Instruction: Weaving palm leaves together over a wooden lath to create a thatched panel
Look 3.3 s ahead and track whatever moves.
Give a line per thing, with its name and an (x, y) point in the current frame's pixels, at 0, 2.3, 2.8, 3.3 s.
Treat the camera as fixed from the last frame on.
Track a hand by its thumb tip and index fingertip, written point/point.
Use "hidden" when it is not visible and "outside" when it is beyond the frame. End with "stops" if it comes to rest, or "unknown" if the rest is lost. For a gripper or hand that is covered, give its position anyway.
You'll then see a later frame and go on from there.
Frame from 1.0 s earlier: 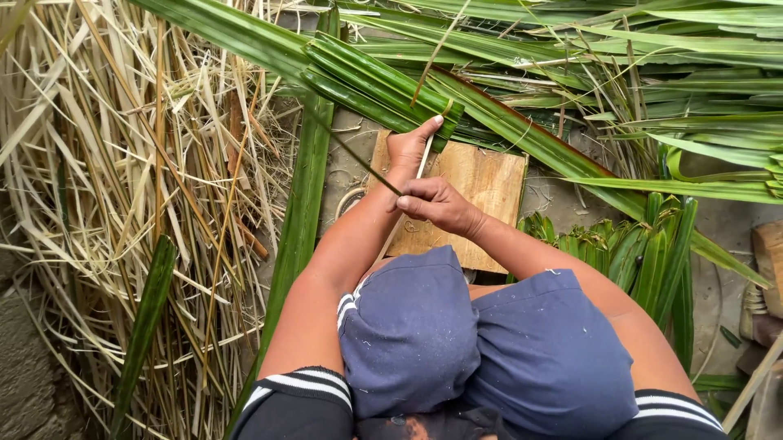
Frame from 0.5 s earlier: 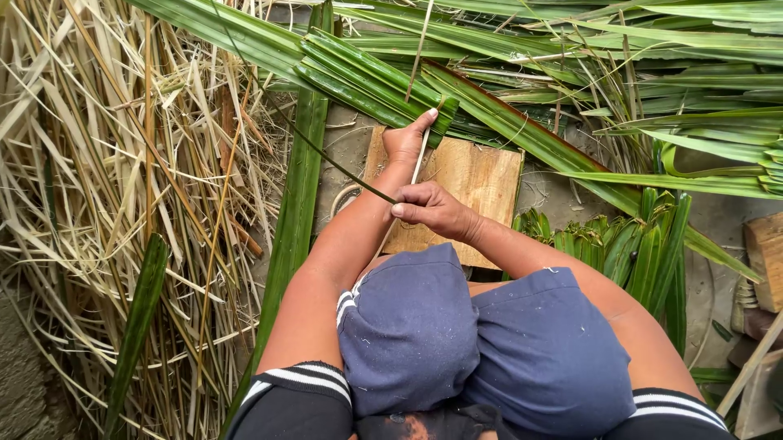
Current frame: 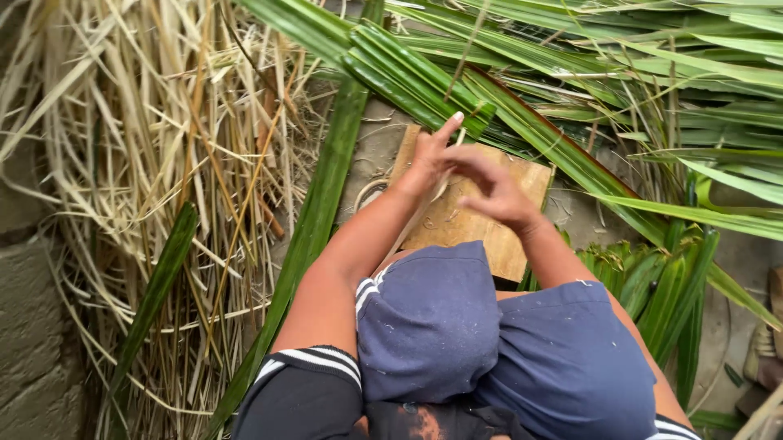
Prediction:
long green palm leaf: (155, 293) (155, 293) (152, 336) hidden
left hand: (458, 120)/(445, 127) outside (185, 294)/(161, 287) (204, 293)/(193, 287)

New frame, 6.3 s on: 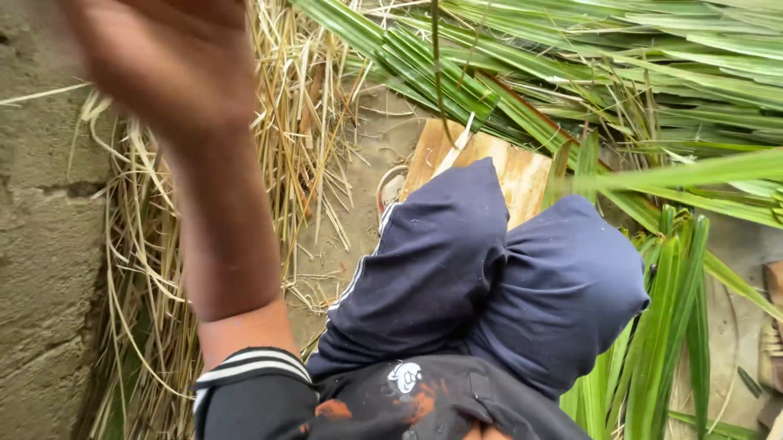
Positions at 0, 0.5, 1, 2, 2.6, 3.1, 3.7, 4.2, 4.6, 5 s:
long green palm leaf: (648, 211) (709, 231) (510, 200) (499, 205) (476, 181) (470, 176) (471, 178) (451, 122) (449, 117) (448, 116)
long green palm leaf: hidden hidden hidden (528, 239) (472, 183) (467, 190) (472, 201) (452, 151) (453, 143) (456, 141)

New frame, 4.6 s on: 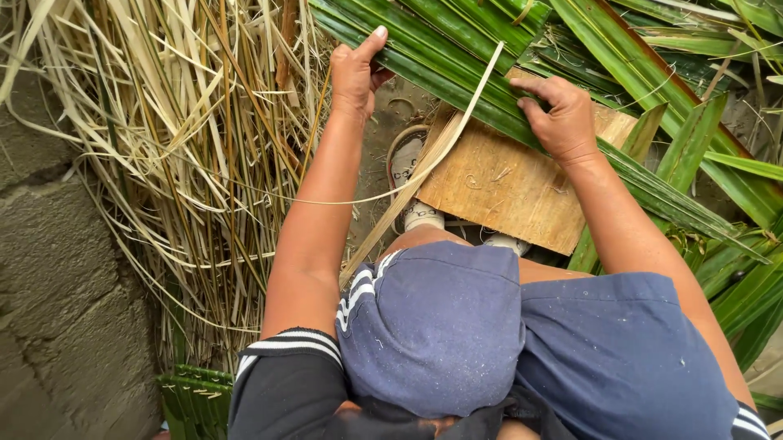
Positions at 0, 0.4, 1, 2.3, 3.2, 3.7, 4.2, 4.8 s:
long green palm leaf: (483, 100) (482, 102) (478, 98) (488, 103) (494, 94) (467, 67) (439, 52) (404, 57)
long green palm leaf: (489, 86) (486, 88) (484, 83) (493, 88) (498, 79) (471, 50) (450, 34) (413, 34)
left hand: (379, 34)/(367, 47) (383, 31)/(366, 49) (379, 30)/(364, 47) (464, 86)/(456, 99) (480, 83)/(470, 96) (509, 85)/(497, 89) (513, 97)/(500, 98) (445, 74)/(430, 72)
right hand: (523, 103)/(515, 83) (522, 105)/(514, 84) (519, 104)/(511, 87) (523, 100)/(514, 87) (523, 101)/(519, 86) (524, 90)/(524, 84) (527, 90)/(532, 86) (525, 95)/(533, 88)

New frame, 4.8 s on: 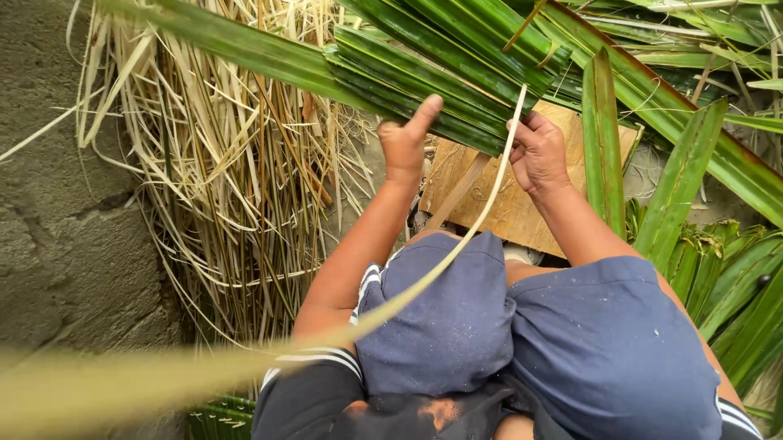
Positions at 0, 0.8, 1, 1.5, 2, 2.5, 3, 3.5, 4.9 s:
green thatched palm panel: (471, 37) (471, 37) (471, 37) (475, 41) (477, 42) (473, 42) (469, 55) (461, 67) (459, 56)
long green palm leaf: (398, 98) (392, 108) (382, 129) (384, 127) (384, 137) (396, 114) (408, 88) (419, 81) (415, 77)
long green palm leaf: (404, 78) (405, 92) (402, 109) (404, 105) (404, 118) (412, 96) (421, 69) (432, 68) (428, 62)
left hand: (434, 109)/(422, 109) (407, 94)/(404, 99) (397, 106)/(395, 115) (403, 111)/(395, 110) (406, 122)/(404, 123) (411, 93)/(412, 104) (423, 76)/(422, 86) (467, 87)/(465, 94) (499, 94)/(487, 103)
right hand: (508, 122)/(515, 116) (506, 131)/(507, 120) (479, 160)/(485, 140) (467, 175)/(465, 161) (469, 175)/(468, 162) (470, 176)/(467, 165) (474, 179)/(468, 170) (472, 181)/(466, 171) (542, 91)/(551, 93)

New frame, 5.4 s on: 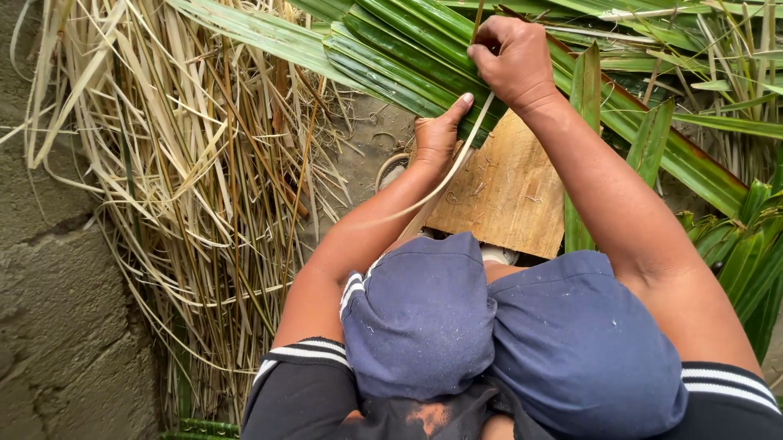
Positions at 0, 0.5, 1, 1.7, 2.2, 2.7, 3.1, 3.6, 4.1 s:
green thatched palm panel: (422, 64) (425, 62) (423, 63) (419, 60) (404, 44) (412, 28) stops
wooden lath: (426, 210) (423, 204) (431, 198) (428, 196) (409, 185) (411, 177) stops
long thin binding strip: (398, 214) (398, 213) (320, 268) (345, 266) (308, 206) (285, 154) (276, 190) (269, 177) (268, 189)
long green palm leaf: (389, 86) (389, 85) (387, 85) (383, 82) (361, 64) (364, 51) (363, 45) (360, 47) (359, 51)
long green palm leaf: (399, 71) (398, 70) (397, 69) (392, 66) (373, 48) (376, 35) (375, 30) (372, 32) (370, 36)
left hand: (467, 101)/(463, 104) (460, 97)/(461, 108) (460, 96)/(459, 115) (461, 97)/(450, 106) (429, 69)/(436, 80) (431, 51)/(434, 47) (431, 41)/(440, 46) (431, 43)/(440, 53) (429, 46)/(436, 52)
right hand: (478, 47)/(476, 46) (508, 89)/(506, 91) (494, 98)/(493, 95) (474, 101)/(478, 105) (501, 87)/(503, 82) (472, 80)/(469, 66) (501, 136)/(490, 123) (471, 79)/(473, 85) (459, 85)/(461, 72)

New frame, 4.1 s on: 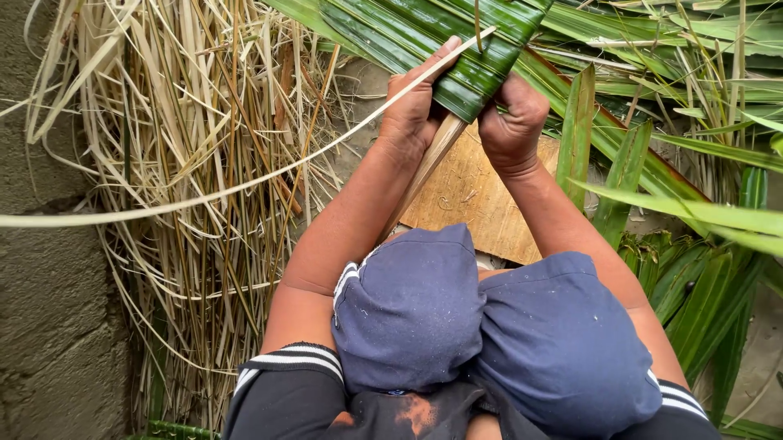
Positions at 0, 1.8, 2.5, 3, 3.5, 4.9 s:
green thatched palm panel: (434, 34) (424, 40) (440, 42) (443, 41) (442, 39) (458, 35)
wooden lath: (423, 171) hidden (422, 202) (424, 201) (424, 197) (435, 193)
long thin binding strip: (294, 165) (503, 130) (487, 92) (482, 187) (513, 147) (489, 138)
long green palm leaf: (382, 46) (395, 62) (406, 64) (409, 62) (404, 58) (416, 52)
long green palm leaf: (394, 33) (403, 50) (416, 50) (419, 49) (417, 46) (429, 40)
left hand: (451, 48)/(456, 56) (471, 78)/(450, 100) (473, 77)/(469, 91) (478, 77)/(473, 99) (480, 75)/(480, 90) (499, 89)/(490, 103)
right hand: (476, 88)/(480, 75) outside (557, 39)/(554, 36) (529, 48)/(529, 38) (519, 45)/(516, 37) (469, 184)/(473, 183)

